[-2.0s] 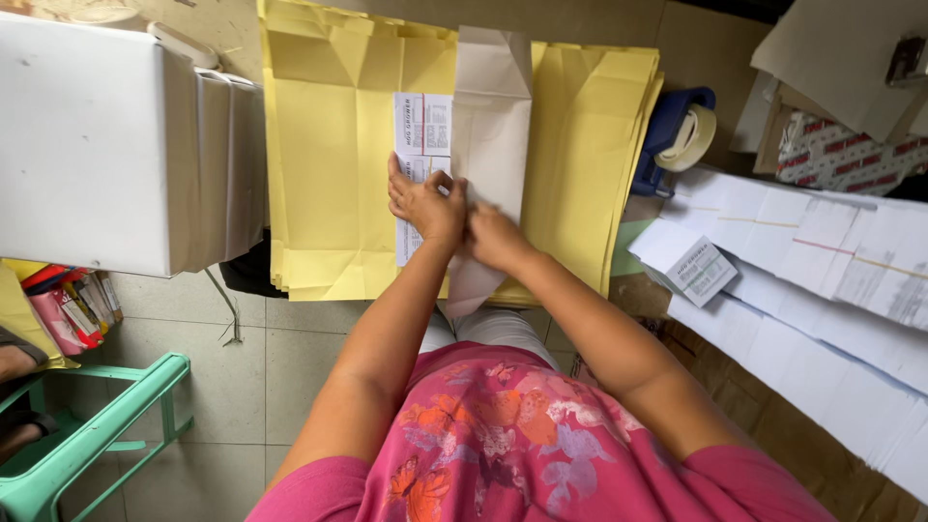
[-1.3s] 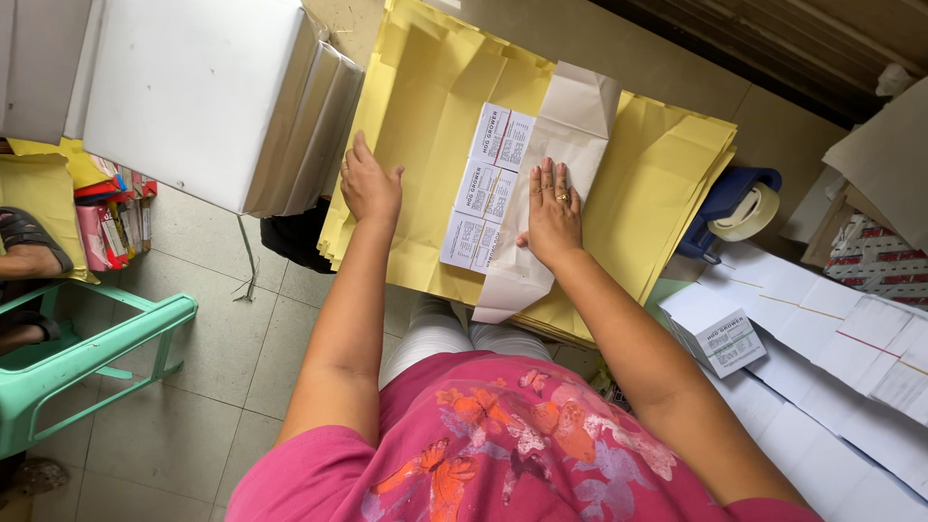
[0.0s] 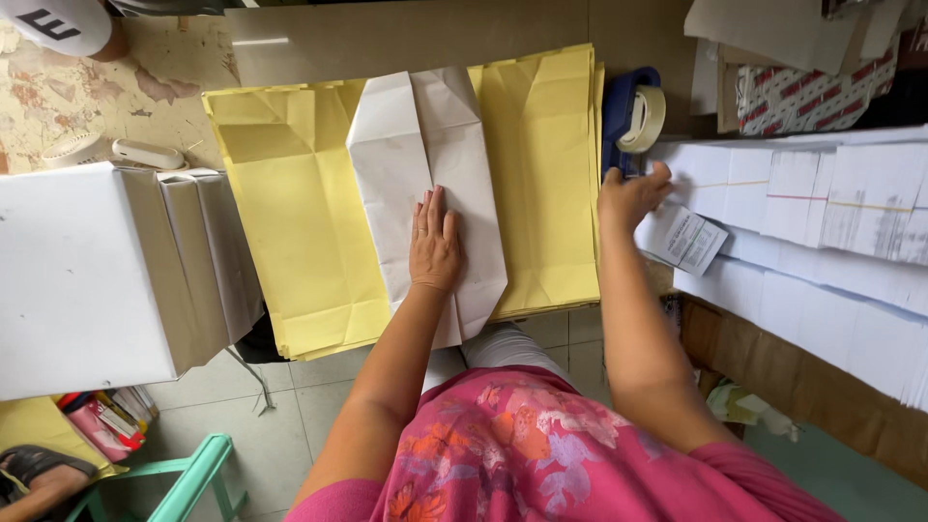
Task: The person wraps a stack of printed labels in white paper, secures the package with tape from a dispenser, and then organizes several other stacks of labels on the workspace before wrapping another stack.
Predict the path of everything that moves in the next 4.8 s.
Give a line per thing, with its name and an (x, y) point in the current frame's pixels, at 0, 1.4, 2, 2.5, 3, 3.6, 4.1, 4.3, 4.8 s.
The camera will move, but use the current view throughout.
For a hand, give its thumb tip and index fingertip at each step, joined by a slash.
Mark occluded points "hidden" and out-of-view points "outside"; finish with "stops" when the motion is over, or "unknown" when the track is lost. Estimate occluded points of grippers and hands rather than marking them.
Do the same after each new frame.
blue tape dispenser: (632, 122) outside outside (438, 3) outside outside (511, 26) stops
left hand: (452, 232)/(453, 223) (448, 226)/(451, 222) (450, 223)/(451, 215) (451, 228)/(451, 219) (445, 231)/(452, 223) (452, 230)/(458, 222) (460, 233)/(461, 223) (458, 232)/(459, 223) (452, 242)/(449, 246)
right hand: (617, 176)/(651, 162) (465, 47)/(483, 38) (427, 55)/(461, 59) (464, 52)/(468, 53) (454, 58)/(468, 35) (521, 32)/(527, 41) (523, 76)/(517, 90) (522, 79)/(517, 90) (481, 127)/(479, 140)

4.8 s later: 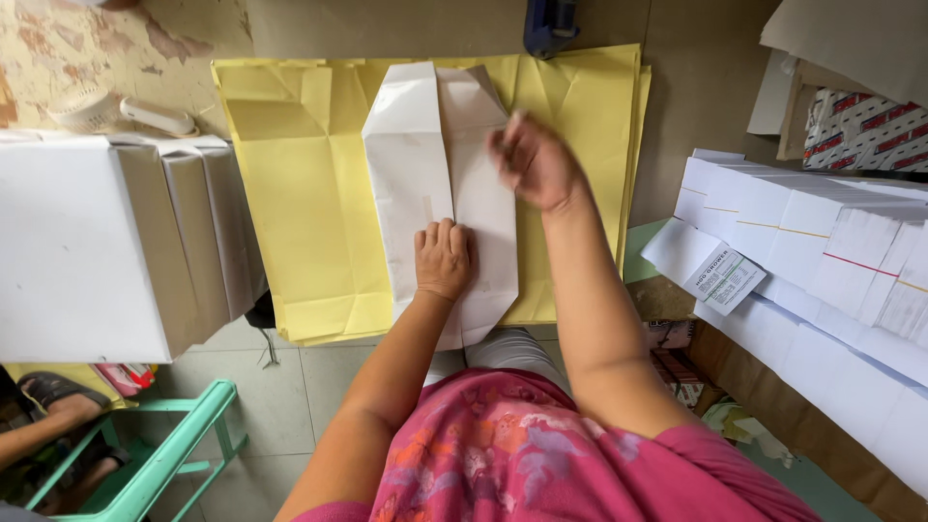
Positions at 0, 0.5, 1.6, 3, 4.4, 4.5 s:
white paper-wrapped package of labels: (442, 203) (446, 197) (448, 200) (454, 222) stops
left hand: (462, 240)/(459, 244) (473, 248)/(470, 257) (438, 207)/(407, 193) (432, 116)/(424, 120) (452, 137)/(444, 143) (452, 144)/(442, 151)
right hand: (506, 124)/(503, 139) (449, 219)/(475, 223) (473, 219)/(507, 196) (441, 129)/(462, 84) (523, 75)/(521, 82) (494, 85)/(492, 92)

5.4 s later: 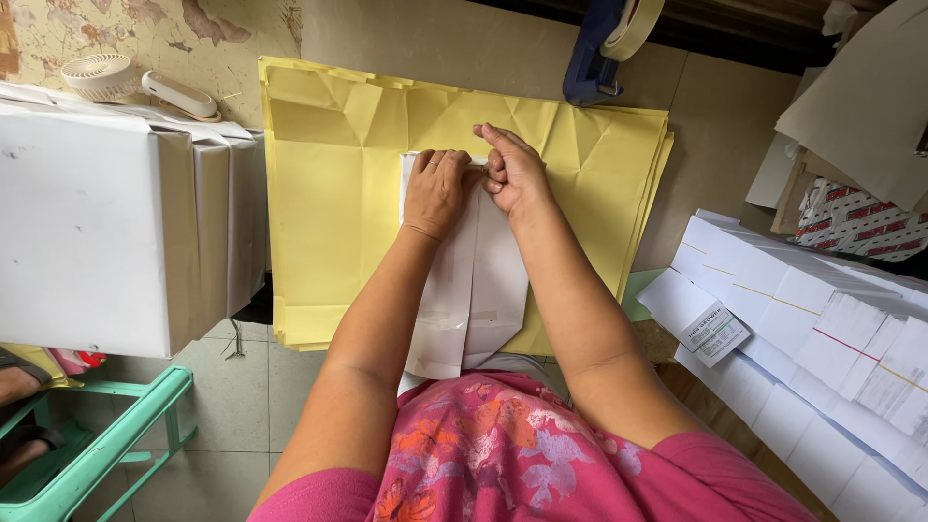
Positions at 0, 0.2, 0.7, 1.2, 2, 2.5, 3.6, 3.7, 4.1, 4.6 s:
white paper-wrapped package of labels: (467, 249) (468, 247) (470, 250) (465, 244) (465, 251) (457, 239) (463, 298) (464, 304) (464, 291) (459, 284)
left hand: (478, 168)/(464, 162) (483, 170)/(465, 143) (474, 175)/(465, 166) (476, 164)/(473, 159) (469, 180)/(468, 162) (544, 243)/(541, 212) (458, 218)/(428, 196) (476, 209)/(445, 180) (491, 203)/(481, 200) (442, 208)/(428, 199)
right hand: (482, 123)/(478, 127) (481, 141)/(478, 146) (483, 183)/(478, 196) (481, 177)/(476, 189) (478, 194)/(471, 208) (451, 244)/(462, 265) (496, 250)/(519, 220) (501, 239)/(521, 212) (495, 228)/(504, 206) (488, 202)/(491, 190)

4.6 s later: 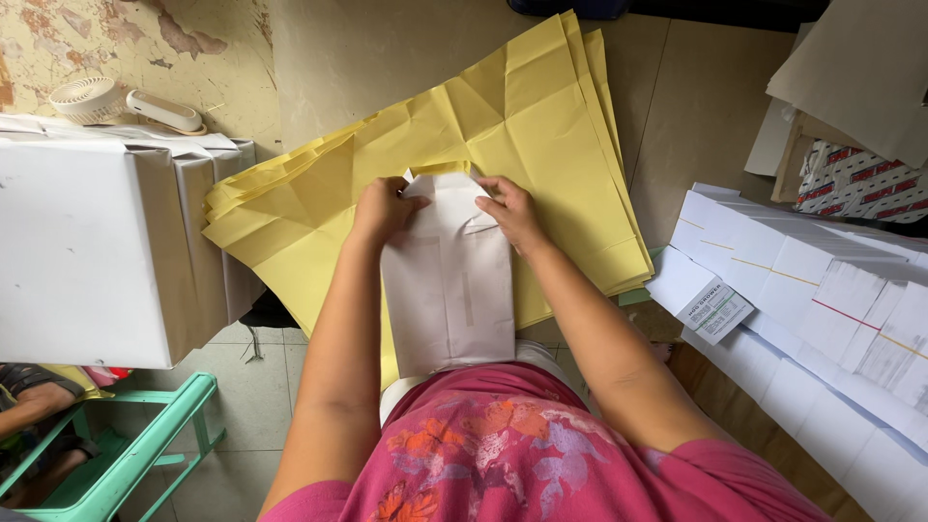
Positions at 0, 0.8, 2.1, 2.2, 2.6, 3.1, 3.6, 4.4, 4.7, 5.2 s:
white paper-wrapped package of labels: (448, 281) (452, 261) (467, 248) (466, 246) (452, 268) (459, 266) (469, 258) (452, 260) (455, 274) (443, 272)
blue tape dispenser: (568, 7) outside (679, 85) stops
left hand: (427, 207)/(413, 199) (498, 161)/(490, 163) (465, 150)/(465, 149) (426, 140)/(428, 135) (421, 203)/(403, 191) (495, 187)/(473, 157) (484, 145)/(470, 149) (456, 129)/(466, 177) (459, 150)/(447, 181) (409, 216)/(395, 204)
right hand: (469, 198)/(471, 185) outside (646, 167)/(681, 136) (583, 167)/(590, 150) (493, 214)/(499, 209) (497, 195)/(496, 185) (506, 171)/(500, 191) (490, 228)/(495, 196) (465, 232)/(484, 216) (480, 206)/(498, 224)

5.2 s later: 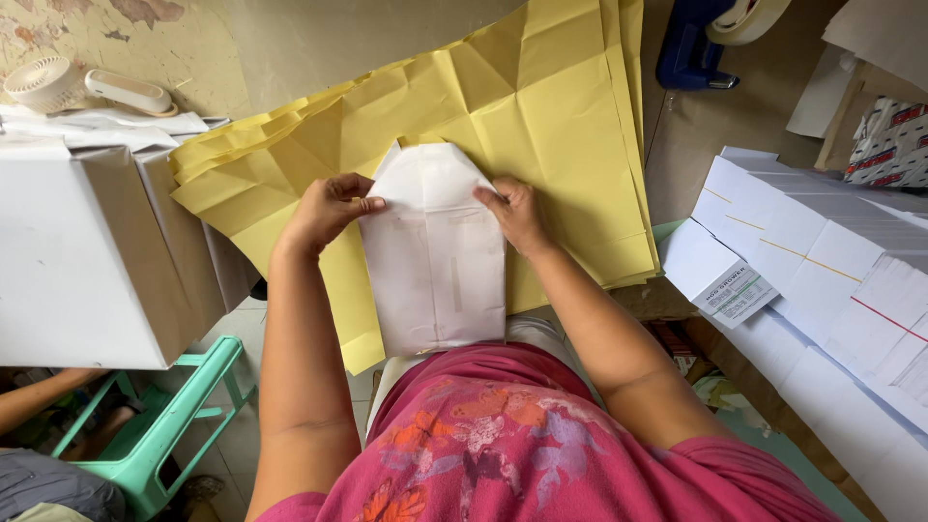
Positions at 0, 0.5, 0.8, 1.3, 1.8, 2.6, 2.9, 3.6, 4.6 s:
white paper-wrapped package of labels: (434, 264) (424, 275) (424, 284) (416, 296) (435, 304) (482, 278) (482, 285) (421, 322) (413, 321)
left hand: (392, 207)/(377, 192) (379, 167)/(373, 162) (413, 164)/(404, 160) (424, 223)/(410, 215) (428, 234)/(419, 216) (427, 220)/(419, 214) (429, 220)/(424, 214) (423, 226)/(425, 212) (406, 264)/(363, 237)
right hand: (473, 188)/(493, 208) (452, 185)/(458, 180) (437, 210)/(446, 193) (438, 213)/(449, 211) (576, 143)/(582, 138) (707, 127)/(704, 140) (663, 112)/(659, 120) (432, 214)/(436, 222) (471, 264)/(493, 255)

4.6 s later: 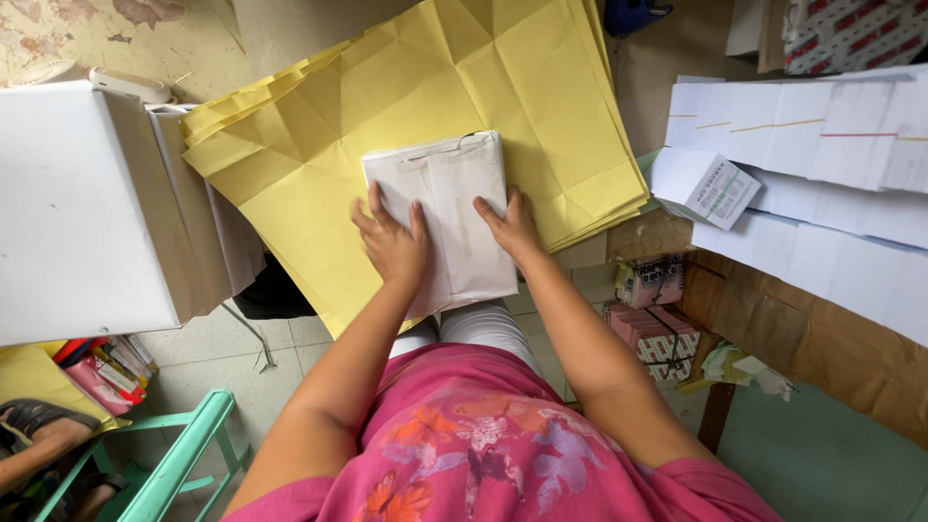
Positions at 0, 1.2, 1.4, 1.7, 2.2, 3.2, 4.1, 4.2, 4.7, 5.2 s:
white paper-wrapped package of labels: (441, 222) (118, 376) outside outside outside (37, 254) hidden hidden hidden hidden
stack of yellow paper sheets: (420, 128) (420, 128) (420, 128) (420, 128) (420, 128) (436, 169) (424, 149) stops
label bundle with green rubber band: (708, 187) (708, 187) (708, 187) (708, 187) (708, 187) (708, 187) (687, 192) (683, 194) (670, 240) (405, 171)
left hand: (418, 205)/(376, 178) (163, 321)/(54, 290) outside outside outside (503, 202)/(502, 162) (731, 196)/(693, 172) (733, 200)/(699, 173) (749, 259)/(679, 199) (405, 177)/(339, 169)
right hand: (481, 194)/(499, 194) (286, 221)/(266, 214) (117, 227)/(118, 194) (25, 206)/(116, 178) (93, 234)/(161, 225) (625, 250)/(626, 246) (778, 197)/(730, 196) (754, 195)/(718, 193) (695, 257)/(713, 214) (420, 178)/(410, 147)

